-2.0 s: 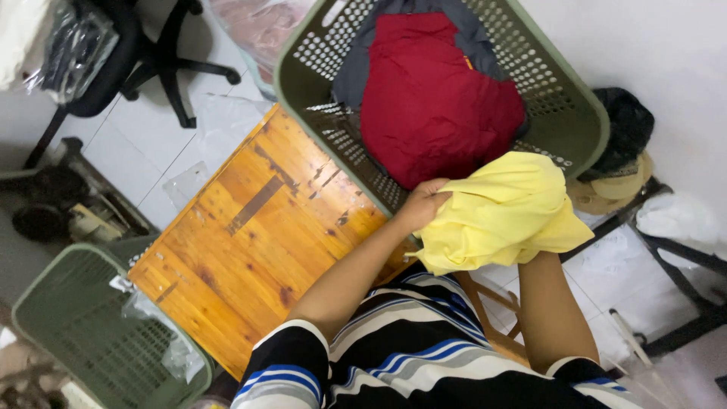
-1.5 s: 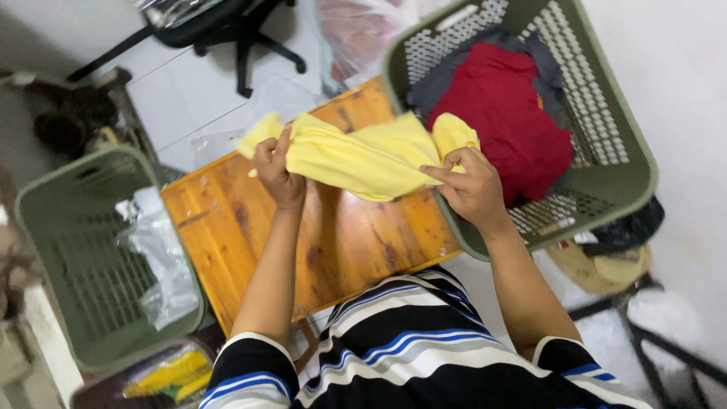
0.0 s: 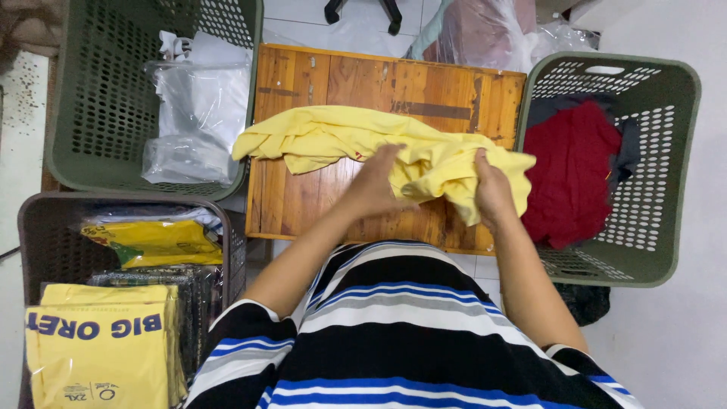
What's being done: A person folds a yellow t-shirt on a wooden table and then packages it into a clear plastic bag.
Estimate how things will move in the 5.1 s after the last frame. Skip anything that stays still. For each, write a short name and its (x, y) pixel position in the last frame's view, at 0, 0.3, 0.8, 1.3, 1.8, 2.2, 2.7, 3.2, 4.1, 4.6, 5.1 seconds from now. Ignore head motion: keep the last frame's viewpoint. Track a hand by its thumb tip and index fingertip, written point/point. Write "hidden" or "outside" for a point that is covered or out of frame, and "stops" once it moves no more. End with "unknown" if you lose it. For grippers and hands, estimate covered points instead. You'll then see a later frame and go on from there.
yellow t-shirt: (381, 144) (363, 152) (458, 142) (538, 152) (432, 144) (421, 145) (418, 142) (393, 79) (397, 142) (397, 153) (395, 160)
left hand: (417, 214)/(408, 146) (419, 189)/(409, 162) (448, 104)/(469, 88) (449, 9)/outside (354, 169)/(315, 145) (307, 174)/(291, 168) (302, 174)/(304, 177) (161, 76)/(171, 81) (258, 199)/(240, 208) (271, 238)/(262, 246) (251, 238)/(245, 229)
right hand: (478, 150)/(462, 167) (415, 214)/(447, 160) (623, 164)/(640, 160) (461, 256)/(462, 240) (352, 252)/(333, 245) (535, 216)/(550, 216) (540, 211)/(534, 222) (617, 37)/(613, 24) (542, 225)/(551, 230) (535, 257)/(540, 254) (559, 264)/(556, 259)

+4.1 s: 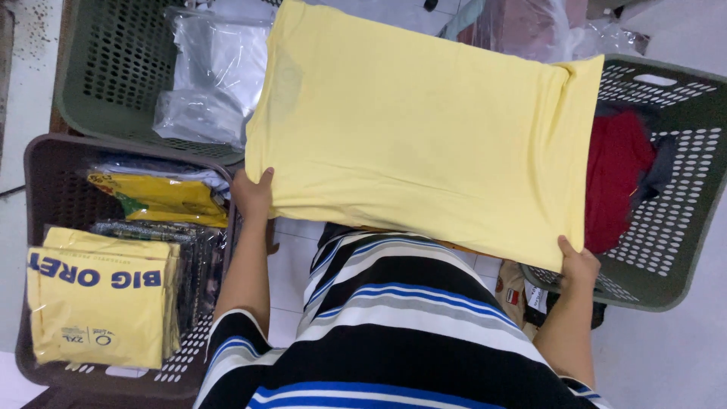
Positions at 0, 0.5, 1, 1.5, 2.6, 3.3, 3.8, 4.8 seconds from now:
yellow t-shirt: (423, 131) (421, 142) (418, 150) (413, 164) (419, 182) (418, 174) (427, 145) (452, 147)
left hand: (271, 171)/(253, 177) (281, 213)/(270, 218) (261, 210)/(256, 200) (285, 241)/(282, 239) (244, 248)/(242, 251) (246, 216)/(243, 224) (261, 130)/(262, 133) (261, 190)/(257, 187)
right hand: (558, 237)/(565, 243) (545, 269)/(550, 266) (569, 279)/(565, 274) (555, 293)/(552, 290) (552, 307)/(547, 306) (591, 287)/(590, 293) (608, 200)/(591, 197) (620, 232)/(631, 226)

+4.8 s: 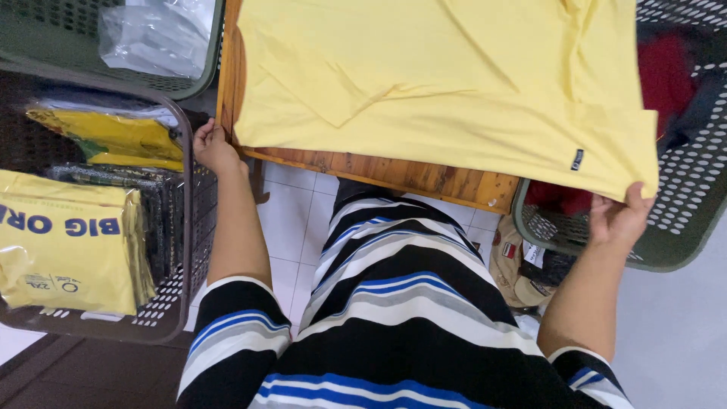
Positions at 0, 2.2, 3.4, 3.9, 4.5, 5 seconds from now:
yellow t-shirt: (437, 74) outside (398, 44) (413, 50) (403, 47) (419, 44)
left hand: (218, 129)/(212, 126) outside (339, 111)/(336, 85) (370, 129)/(365, 88) (368, 87)/(358, 68) (357, 92)/(340, 59)
right hand: (632, 180)/(646, 174) outside (554, 115)/(551, 104) (585, 113)/(588, 112) (572, 154)/(565, 157) (560, 152)/(594, 141)

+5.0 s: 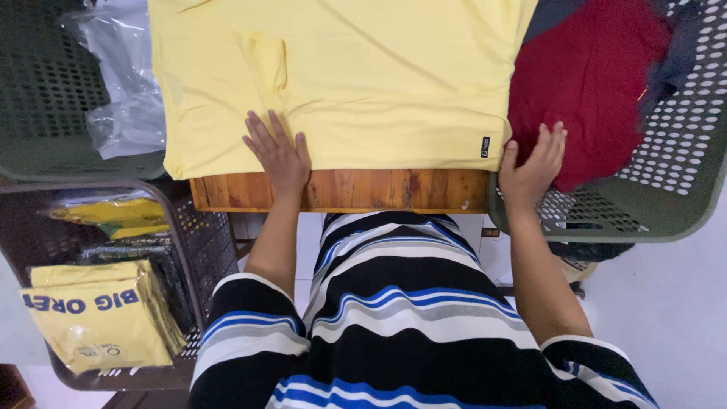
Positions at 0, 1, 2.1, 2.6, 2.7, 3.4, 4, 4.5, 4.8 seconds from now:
yellow t-shirt: (338, 77) (313, 104) (247, 104) (260, 95) (250, 82) (319, 85) (274, 87) (300, 97) (299, 92)
left hand: (299, 133)/(271, 110) (190, 189)/(162, 174) (157, 194)/(180, 193) (174, 198)/(186, 208) (189, 192)/(155, 188) (218, 76)/(207, 72) (181, 111)/(179, 105) (234, 148)/(225, 122) (223, 152)/(212, 125)
right hand: (514, 142)/(544, 124) (424, 179)/(449, 150) (217, 70)/(225, 66) (244, 53)/(259, 53) (260, 72)/(278, 80) (277, 87)/(279, 90) (242, 131)/(232, 129) (252, 163)/(255, 126) (316, 153)/(325, 118)

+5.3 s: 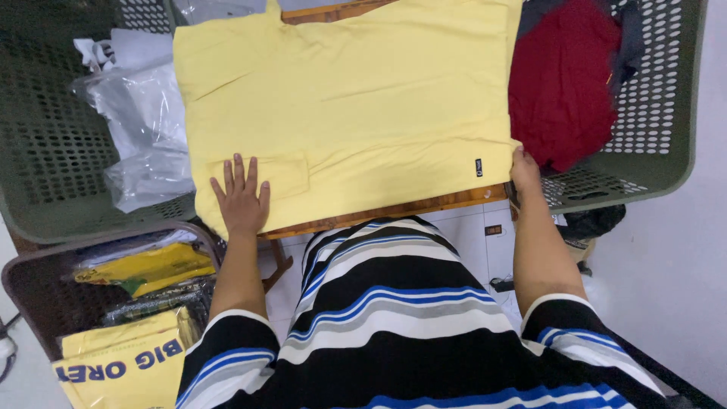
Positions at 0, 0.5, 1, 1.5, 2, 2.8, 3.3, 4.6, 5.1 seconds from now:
yellow t-shirt: (352, 114) (359, 109) (392, 104) (403, 104) (387, 103) (365, 109) (363, 114) (360, 117) (346, 105)
left hand: (267, 183)/(254, 160) (420, 125)/(420, 108) (519, 116)/(516, 119) (528, 100)/(520, 101) (475, 143)/(481, 119) (424, 170)/(419, 142) (429, 171)/(423, 142) (216, 34)/(208, 34) (188, 35)/(166, 27)
right hand: (515, 144)/(514, 153) (532, 140)/(531, 133) (542, 153)/(533, 144) (544, 161)/(542, 158) (531, 150)/(529, 152) (513, 82)/(507, 92) (519, 75)/(520, 78) unknown

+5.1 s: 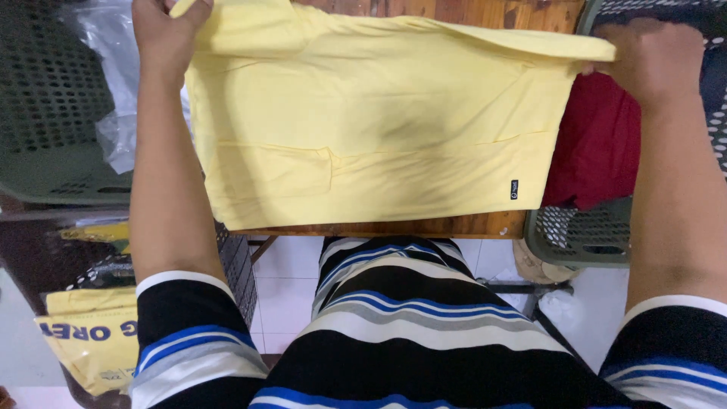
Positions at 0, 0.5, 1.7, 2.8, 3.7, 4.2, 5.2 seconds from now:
yellow t-shirt: (381, 119) (386, 177) (375, 166) (391, 189) (405, 177) (392, 180) (403, 185)
left hand: (209, 3)/outside (186, 158)/(148, 141) (259, 241)/(264, 242) (288, 165)/(269, 143) (339, 169)/(326, 143) (404, 204)/(402, 192) (413, 213)/(413, 201)
right hand: (586, 64)/(608, 40) (609, 131)/(595, 103) (587, 177)/(592, 147) (562, 166)/(591, 144) (587, 171)/(593, 169) (548, 214)/(556, 204) (555, 218)/(552, 210)

